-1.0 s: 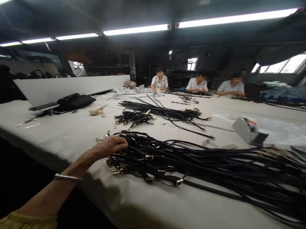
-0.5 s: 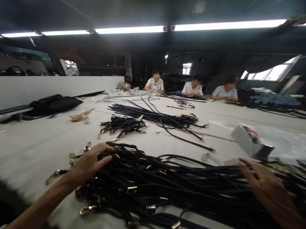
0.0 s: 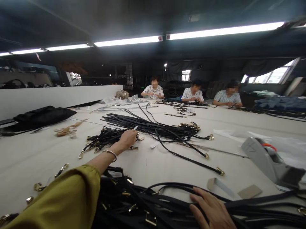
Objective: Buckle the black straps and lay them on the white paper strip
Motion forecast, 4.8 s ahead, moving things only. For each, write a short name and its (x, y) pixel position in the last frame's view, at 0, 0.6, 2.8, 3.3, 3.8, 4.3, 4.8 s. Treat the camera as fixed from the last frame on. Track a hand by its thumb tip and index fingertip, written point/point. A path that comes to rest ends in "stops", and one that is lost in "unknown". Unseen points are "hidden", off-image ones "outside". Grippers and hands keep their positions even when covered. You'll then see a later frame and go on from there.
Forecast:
long black strap with gold clasp: (184, 157) (190, 151) outside outside outside hidden hidden
left hand: (137, 139)/(139, 136) (177, 152)/(173, 152) outside (128, 140)/(126, 139) (142, 145)/(143, 135) unknown
right hand: (194, 209)/(192, 197) (198, 203)/(193, 192) unknown

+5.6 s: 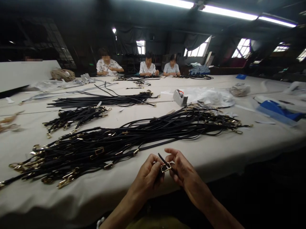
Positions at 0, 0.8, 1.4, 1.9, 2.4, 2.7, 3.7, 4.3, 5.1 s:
long black strap with gold clasp: (164, 160) (193, 159) (196, 159) (188, 184) (159, 159) (156, 151) (168, 172) (166, 172) (173, 164)
short black strap with gold buckle: (164, 170) (177, 178) (178, 171) (175, 169) (173, 168) (167, 162) (156, 165) (153, 164) (155, 161)
left hand: (163, 161)/(163, 168) (180, 169)/(176, 180) (179, 169)/(180, 167) (180, 167)/(178, 165) (178, 164)/(175, 167) (172, 166)/(172, 162) (167, 170)/(164, 166) (159, 168)/(158, 164) (155, 153)/(154, 161)
right hand: (170, 160)/(164, 154) (203, 154)/(192, 150) (187, 161)/(184, 164) (183, 172)/(180, 168) (175, 161)/(169, 158) (172, 160)/(168, 156) (164, 159)/(172, 170) (161, 156)/(168, 166) (162, 167)/(162, 159)

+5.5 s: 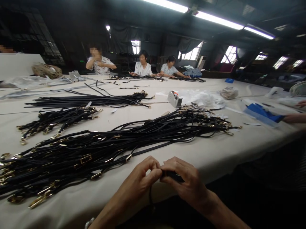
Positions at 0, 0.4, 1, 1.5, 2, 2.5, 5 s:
long black strap with gold clasp: (174, 176) (181, 170) (190, 165) (188, 172) (176, 175) (164, 180) (146, 177)
short black strap with gold buckle: (152, 188) (161, 169) (169, 163) (173, 169) (154, 182) (149, 179) hidden
left hand: (162, 169)/(158, 178) (163, 169)/(166, 167) unknown
right hand: (162, 178)/(161, 171) (168, 175)/(170, 166) (174, 170)/(177, 161) (176, 173)/(176, 166) (185, 181)/(184, 173) (172, 180)/(170, 190) (165, 169)/(171, 180)

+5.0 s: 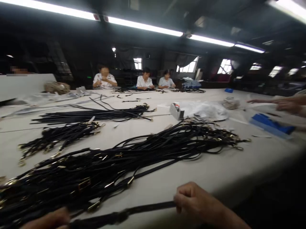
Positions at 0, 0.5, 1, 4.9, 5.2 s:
long black strap with gold clasp: (151, 207) (122, 159) hidden hidden hidden
long black strap with gold clasp: (136, 116) (136, 116) (136, 116) (148, 173) (152, 178)
short black strap with gold buckle: hidden hidden hidden (97, 136) (84, 134)

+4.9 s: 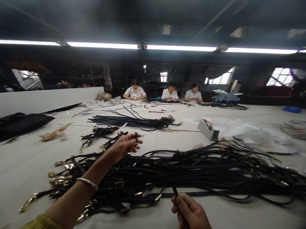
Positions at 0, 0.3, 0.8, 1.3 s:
long black strap with gold clasp: (176, 194) (181, 201) outside outside
short black strap with gold buckle: (135, 141) (124, 137) (175, 211) outside
left hand: (139, 139)/(140, 135) (133, 131)/(131, 129) (166, 225)/outside outside/(204, 224)
right hand: (177, 196)/(170, 203) (182, 200)/(175, 206) (196, 201)/(186, 208) outside

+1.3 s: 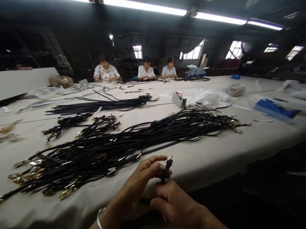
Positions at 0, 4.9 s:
long black strap with gold clasp: (146, 201) (215, 154)
short black strap with gold buckle: (167, 170) (241, 144)
left hand: (161, 165)/(168, 159) (207, 146)/(219, 161)
right hand: (154, 204)/(158, 214) (228, 145)/(226, 149)

